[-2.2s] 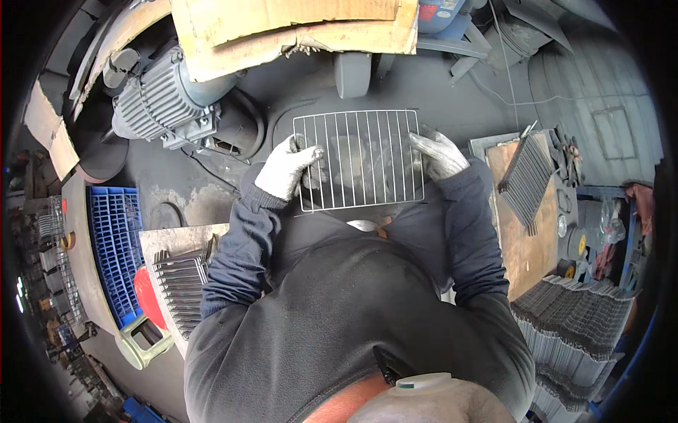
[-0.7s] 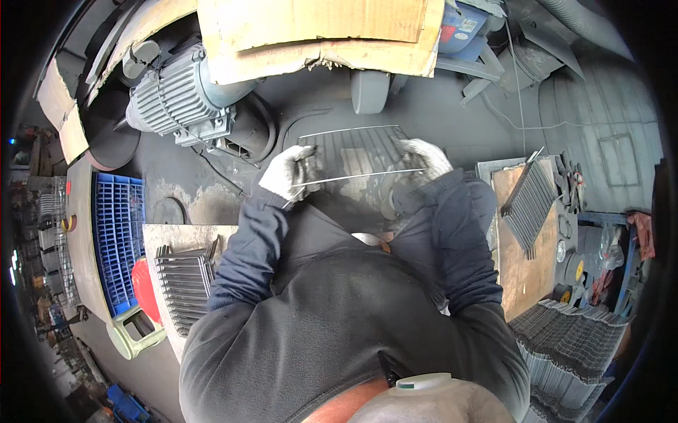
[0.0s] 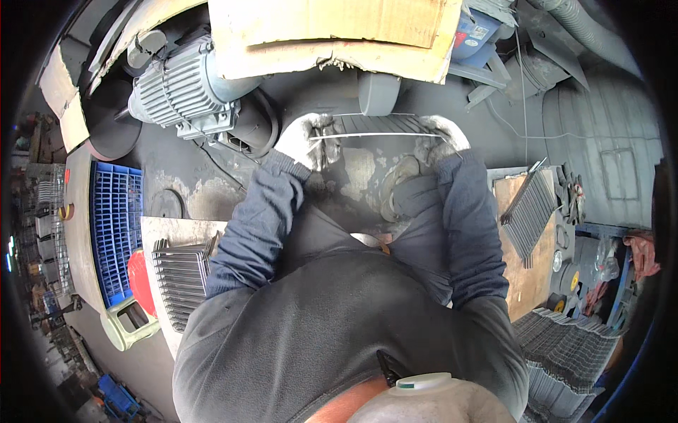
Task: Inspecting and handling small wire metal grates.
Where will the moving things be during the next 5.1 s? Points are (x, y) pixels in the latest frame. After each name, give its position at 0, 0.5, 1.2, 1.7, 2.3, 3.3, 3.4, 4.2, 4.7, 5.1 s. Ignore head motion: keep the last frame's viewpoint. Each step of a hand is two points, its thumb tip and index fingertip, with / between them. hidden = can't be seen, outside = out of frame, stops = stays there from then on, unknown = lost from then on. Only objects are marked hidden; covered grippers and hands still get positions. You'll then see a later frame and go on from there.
small wire metal grate: (375, 127) (378, 164) (377, 204) (400, 197) (429, 184) (425, 204) (425, 205) (493, 204) (573, 246) (570, 235)
left hand: (325, 116)/(333, 120) (320, 155)/(335, 156) (320, 185)/(333, 184) (360, 172)/(363, 170) (389, 152)/(395, 154) (385, 169)/(396, 176) (383, 170)/(395, 176) (411, 202)/(414, 179) (398, 199)/(404, 187) (393, 201)/(403, 194)
right hand: (431, 120)/(421, 118) (435, 164)/(424, 163) (433, 201)/(423, 181) (454, 195)/(447, 183) (481, 190)/(475, 182) (473, 210)/(471, 198) (472, 210)/(469, 200) (533, 238)/(535, 221) (570, 265)/(574, 267) (563, 258)/(568, 260)

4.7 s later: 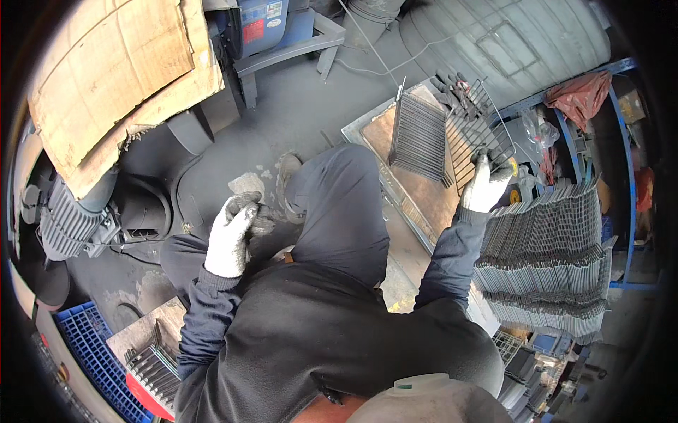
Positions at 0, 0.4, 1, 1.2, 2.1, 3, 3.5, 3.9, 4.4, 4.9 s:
small wire metal grate: (477, 137) (470, 130) (424, 128) (421, 128) (421, 130) (423, 133) (422, 132) stops
left hand: (252, 210)/(256, 195) (252, 213)/(261, 202) (251, 215)/(258, 204) (249, 216)/(257, 207) (247, 219)/(254, 212) (248, 221)/(256, 214) (248, 220)/(255, 214) (244, 220)/(252, 214) (239, 222)/(246, 215) (129, 327)/(133, 321)
right hand: (486, 157)/(491, 156) (476, 155)/(483, 153) (441, 147)/(438, 140) (427, 149)/(424, 144) (427, 154)/(424, 148) (419, 154)/(419, 151) (425, 153)/(422, 148) (407, 161)/(415, 148) (412, 162)/(417, 152) (397, 143)/(420, 140)

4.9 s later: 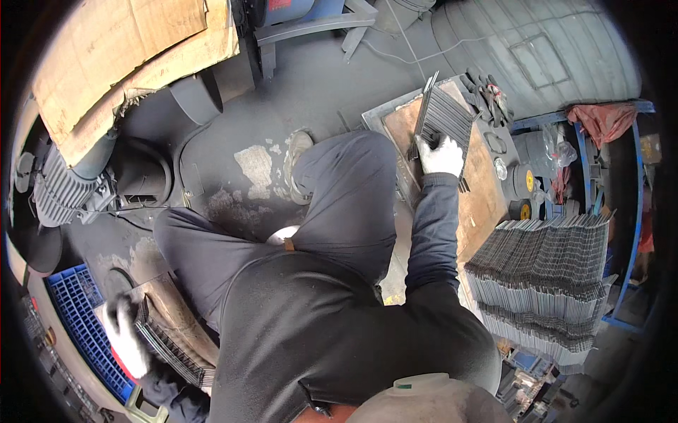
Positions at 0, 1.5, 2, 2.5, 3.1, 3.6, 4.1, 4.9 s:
small wire metal grate: (169, 341) (140, 366) (129, 327) (168, 258) (228, 184) (252, 153) (233, 158) (264, 141)
left hand: (115, 303)/(120, 295) (103, 380)/(98, 374) (80, 328)/(70, 318) (135, 245)/(126, 227) (156, 202)/(109, 189) (216, 160)/(213, 156) (196, 162)/(199, 164) (224, 149)/(223, 149)
right hand: (419, 138)/(443, 139) (428, 141)/(437, 142) (420, 131)/(430, 132) (373, 131)/(380, 123) (270, 162)/(265, 151) (288, 126)/(287, 119) (265, 126)/(268, 118) (304, 110)/(303, 106)

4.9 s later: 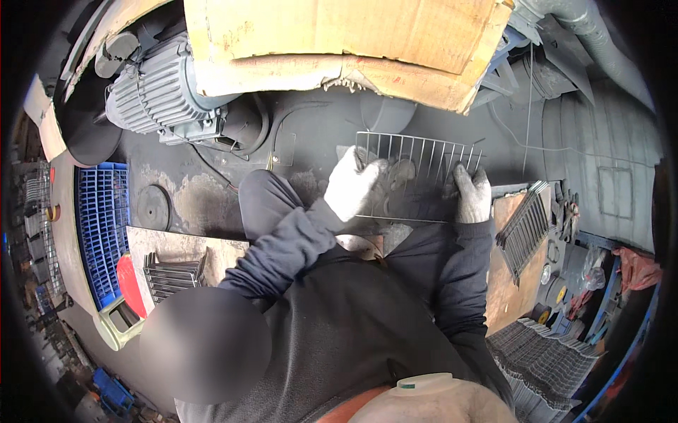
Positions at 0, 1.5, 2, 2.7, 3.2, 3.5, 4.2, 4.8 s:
small wire metal grate: (413, 178) (410, 173) (404, 179) (382, 179) (316, 219) (367, 219) (402, 191) (397, 194)
left hand: (378, 165)/(373, 162) (377, 160)/(371, 153) (375, 163)/(369, 157) (351, 156)/(359, 160) (275, 208)/(268, 202) (306, 211)/(293, 201) (331, 226)/(283, 176) (358, 177)/(352, 170)
right hand: (456, 171)/(454, 165) (448, 164)/(450, 156) (450, 171)/(446, 161) (432, 171)/(426, 163) (379, 191)/(390, 169) (424, 218)/(481, 191) (432, 226)/(444, 206) (444, 188)/(444, 174)

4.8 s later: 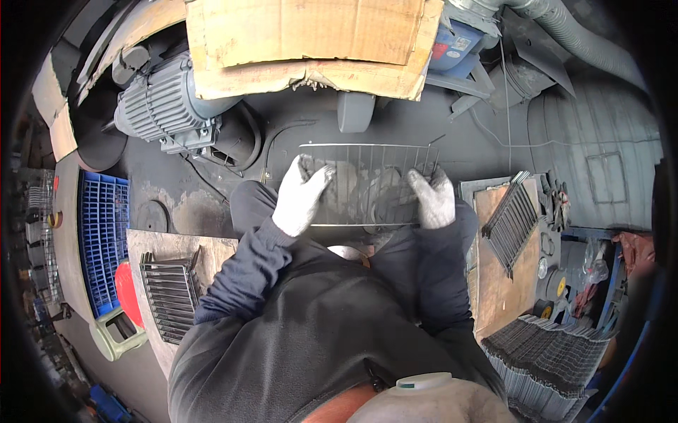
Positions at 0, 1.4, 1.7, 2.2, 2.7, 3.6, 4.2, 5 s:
small wire metal grate: (367, 184) (368, 172) (359, 171) (345, 174) (341, 173) (304, 201) (334, 187) (325, 169)
left hand: (328, 171)/(323, 166) (338, 159)/(332, 156) (332, 158)/(326, 154) (318, 160)/(314, 162) (308, 157)/(311, 163) (260, 214)/(255, 201) (288, 193)/(279, 187) (293, 170)/(284, 171)
right hand: (412, 175)/(411, 162) (407, 157)/(408, 152) (399, 164)/(401, 155) (384, 160)/(384, 160) (384, 162)/(382, 160) (353, 192)/(352, 182) (380, 181)/(384, 171) (357, 155)/(362, 151)

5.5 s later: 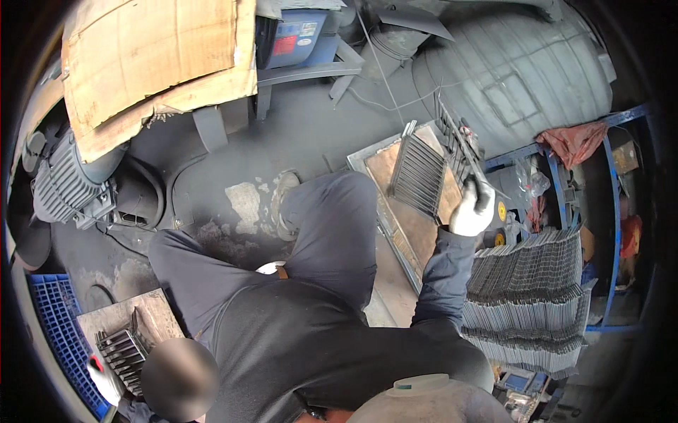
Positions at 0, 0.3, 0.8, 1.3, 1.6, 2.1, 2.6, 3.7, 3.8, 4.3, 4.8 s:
small wire metal grate: (460, 148) (426, 173) (422, 173) stops
small wire metal grate: (124, 354) (125, 357) (138, 367) (128, 373) (142, 299) (235, 193) (227, 190) (233, 190) (274, 178) (263, 185) (253, 194)
left hand: (97, 359)/(91, 357) (112, 376)/(108, 370) (108, 372)/(106, 370) (102, 389)/(98, 387) (113, 309)/(99, 287) (203, 198)/(198, 198) (201, 190)/(200, 192) (204, 186)/(203, 186) (232, 177)/(228, 176) (221, 178)/(218, 177) (212, 179)/(211, 183)
right hand: (471, 184)/(476, 176) (434, 192)/(432, 176) (399, 200)/(411, 183) (411, 188)/(425, 175) (207, 239)/(212, 187) (266, 165)/(265, 156) (254, 160)/(256, 150) (261, 160)/(263, 149) (294, 147)/(293, 138) (284, 157)/(283, 148) (288, 179)/(285, 173)

